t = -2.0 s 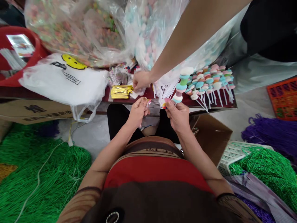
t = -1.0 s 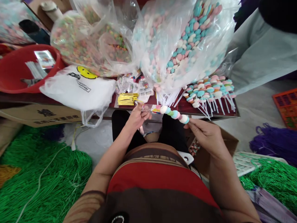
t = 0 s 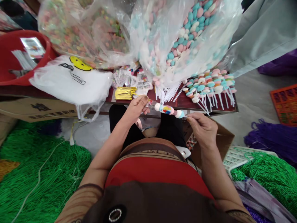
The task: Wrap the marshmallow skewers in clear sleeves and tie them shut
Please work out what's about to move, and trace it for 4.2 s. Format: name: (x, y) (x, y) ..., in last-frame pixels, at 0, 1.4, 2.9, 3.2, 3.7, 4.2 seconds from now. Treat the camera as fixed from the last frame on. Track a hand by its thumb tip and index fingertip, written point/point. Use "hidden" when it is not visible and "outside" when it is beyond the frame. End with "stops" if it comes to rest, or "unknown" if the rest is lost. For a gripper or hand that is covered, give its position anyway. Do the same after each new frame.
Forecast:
pastel marshmallow skewer with green candy: (169, 110) (160, 96) (152, 90) (154, 86) (161, 73) (171, 85)
clear printed sleeve: (157, 107) (152, 61) (147, 83) (153, 82) (161, 68) (171, 82)
left hand: (148, 95)/(146, 103) (145, 91)/(156, 82) (153, 88)/(159, 84) (162, 99)/(165, 99) (173, 93)/(170, 101) (175, 100)/(174, 104)
right hand: (187, 117)/(185, 118) (166, 112)/(160, 117) (163, 113)/(157, 117) (164, 110)/(158, 113) (200, 96)/(190, 93) unknown

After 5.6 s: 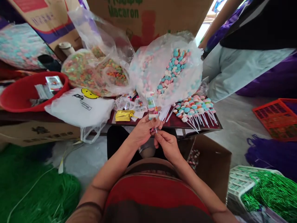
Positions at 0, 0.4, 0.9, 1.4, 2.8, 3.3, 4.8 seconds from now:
pastel marshmallow skewer with green candy: (152, 108) (150, 111) (172, 129) (165, 123) (121, 103) (120, 102) (137, 93)
clear printed sleeve: (151, 106) (150, 109) (173, 127) (166, 121) (120, 101) (119, 100) (138, 91)
gold twist tie: hidden hidden hidden hidden (136, 114) (140, 108) (144, 104)
left hand: (159, 118)/(158, 122) (156, 122)/(157, 129) (171, 143)/(167, 151) (158, 133)/(158, 140) (124, 108)/(125, 111) (123, 107)/(125, 111) (134, 102)/(134, 106)
right hand: (155, 134)/(152, 137) (152, 138)/(153, 145) (166, 133)/(165, 131) (158, 128)/(159, 124) (139, 113)/(139, 114) (143, 110)/(145, 112) (146, 106)/(148, 109)

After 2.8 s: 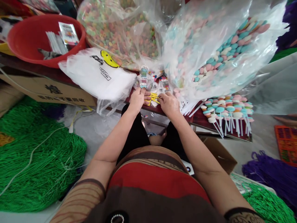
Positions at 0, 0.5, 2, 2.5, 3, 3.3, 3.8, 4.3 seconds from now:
pastel marshmallow skewer with green candy: (143, 79) (143, 78) (169, 71) (176, 82) (181, 87) (189, 99) (187, 91) (183, 90)
clear printed sleeve: (144, 77) (143, 75) (171, 69) (178, 78) (184, 84) (192, 97) (190, 89) (186, 88)
gold twist tie: (155, 97) (165, 92) (176, 89) (168, 94) (173, 99) (175, 110) (175, 101) (172, 99)
left hand: (145, 87)/(146, 91) (145, 85)/(146, 91) (161, 82)/(159, 88) unknown
right hand: (160, 98)/(159, 98) (169, 95)/(169, 99) (179, 91)/(178, 96) (171, 94)/(171, 96) (175, 96)/(175, 103) (178, 109)/(173, 105) (176, 100)/(176, 106) (173, 101)/(172, 104)

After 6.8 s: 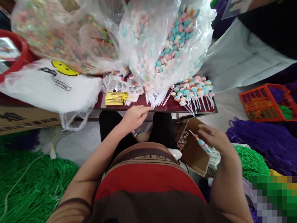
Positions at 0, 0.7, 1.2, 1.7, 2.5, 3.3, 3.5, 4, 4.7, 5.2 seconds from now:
pastel marshmallow skewer with orange candy: hidden (182, 97) (184, 99) (179, 95) (161, 81) (170, 87) (169, 89) (168, 88) (167, 85) (151, 93)
clear printed sleeve: hidden hidden hidden (128, 82) (146, 102) (150, 107) (149, 108) (143, 102) (146, 105) (147, 115)
left hand: (146, 112)/(154, 110) (119, 98)/(124, 95) (136, 84)/(134, 84) (127, 79)/(129, 79) (143, 108)/(149, 112) (147, 107)/(143, 112) (144, 103)/(141, 111) (131, 94)/(132, 106) (132, 100)/(135, 108) (139, 106)/(142, 112)
right hand: (196, 128)/(196, 127) (186, 108)/(185, 108) (184, 112)/(186, 112) (168, 112)/(172, 111) (152, 96)/(156, 102) (155, 102)/(161, 105) (157, 101)/(159, 107) (156, 102)/(157, 108) (163, 102)/(160, 103) (151, 112)/(150, 108)

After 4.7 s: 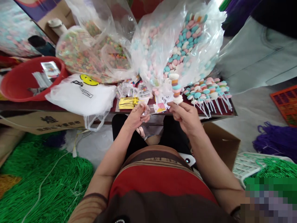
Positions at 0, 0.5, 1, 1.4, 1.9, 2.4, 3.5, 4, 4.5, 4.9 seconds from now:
pastel marshmallow skewer with orange candy: (176, 89) (160, 97) (173, 100) (165, 104) (168, 107) (172, 112) (203, 109) (195, 106) (183, 106) (183, 106)
clear printed sleeve: (155, 108) (156, 118) (156, 114) (156, 119) (157, 121) (166, 113) hidden (182, 103) (175, 105) (175, 106)
left hand: (142, 104)/(145, 111) (149, 109)/(152, 115) (148, 109)/(152, 114) (155, 113)/(155, 106) (159, 108)/(157, 113) (167, 105)/(168, 100) (183, 89)/(182, 90) (190, 91)/(186, 92) (183, 95)/(179, 95) (182, 96)/(180, 97)
right hand: (171, 105)/(169, 106) (160, 114)/(159, 111) (164, 111)/(163, 111) (161, 115)/(160, 114) (171, 116)/(170, 122) (181, 120)/(176, 124) (205, 120)/(198, 121) (200, 117)/(194, 121) (190, 117)/(184, 118) (189, 117)/(183, 122)

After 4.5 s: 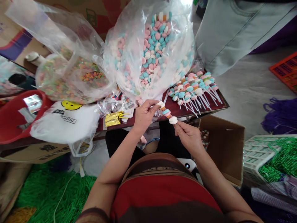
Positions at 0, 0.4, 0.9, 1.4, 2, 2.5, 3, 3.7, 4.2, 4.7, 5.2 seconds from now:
pastel marshmallow skewer with orange candy: (167, 113) (166, 114) (159, 114) (155, 116) (152, 101) (162, 103) (165, 112) (168, 123) (164, 126) (161, 129) (160, 121)
clear printed sleeve: (155, 115) (156, 116) (150, 118) (145, 123) (148, 131) (149, 127) (138, 120) (147, 127) (146, 132) (145, 132) (124, 106)
left hand: (161, 104)/(159, 103) (159, 106)/(160, 104) (148, 102)/(153, 99) (142, 105)/(150, 104) (149, 118)/(150, 119) (147, 120)/(147, 127) (130, 118)/(134, 123) (141, 123)/(144, 127) (148, 130)/(150, 130) (157, 136)/(159, 135) (163, 122)/(165, 121)
right hand: (175, 124)/(170, 125) (173, 125)/(169, 130) (164, 124)/(161, 128) (161, 126)/(161, 130) (153, 120)/(155, 119) (153, 116)/(158, 124) unknown

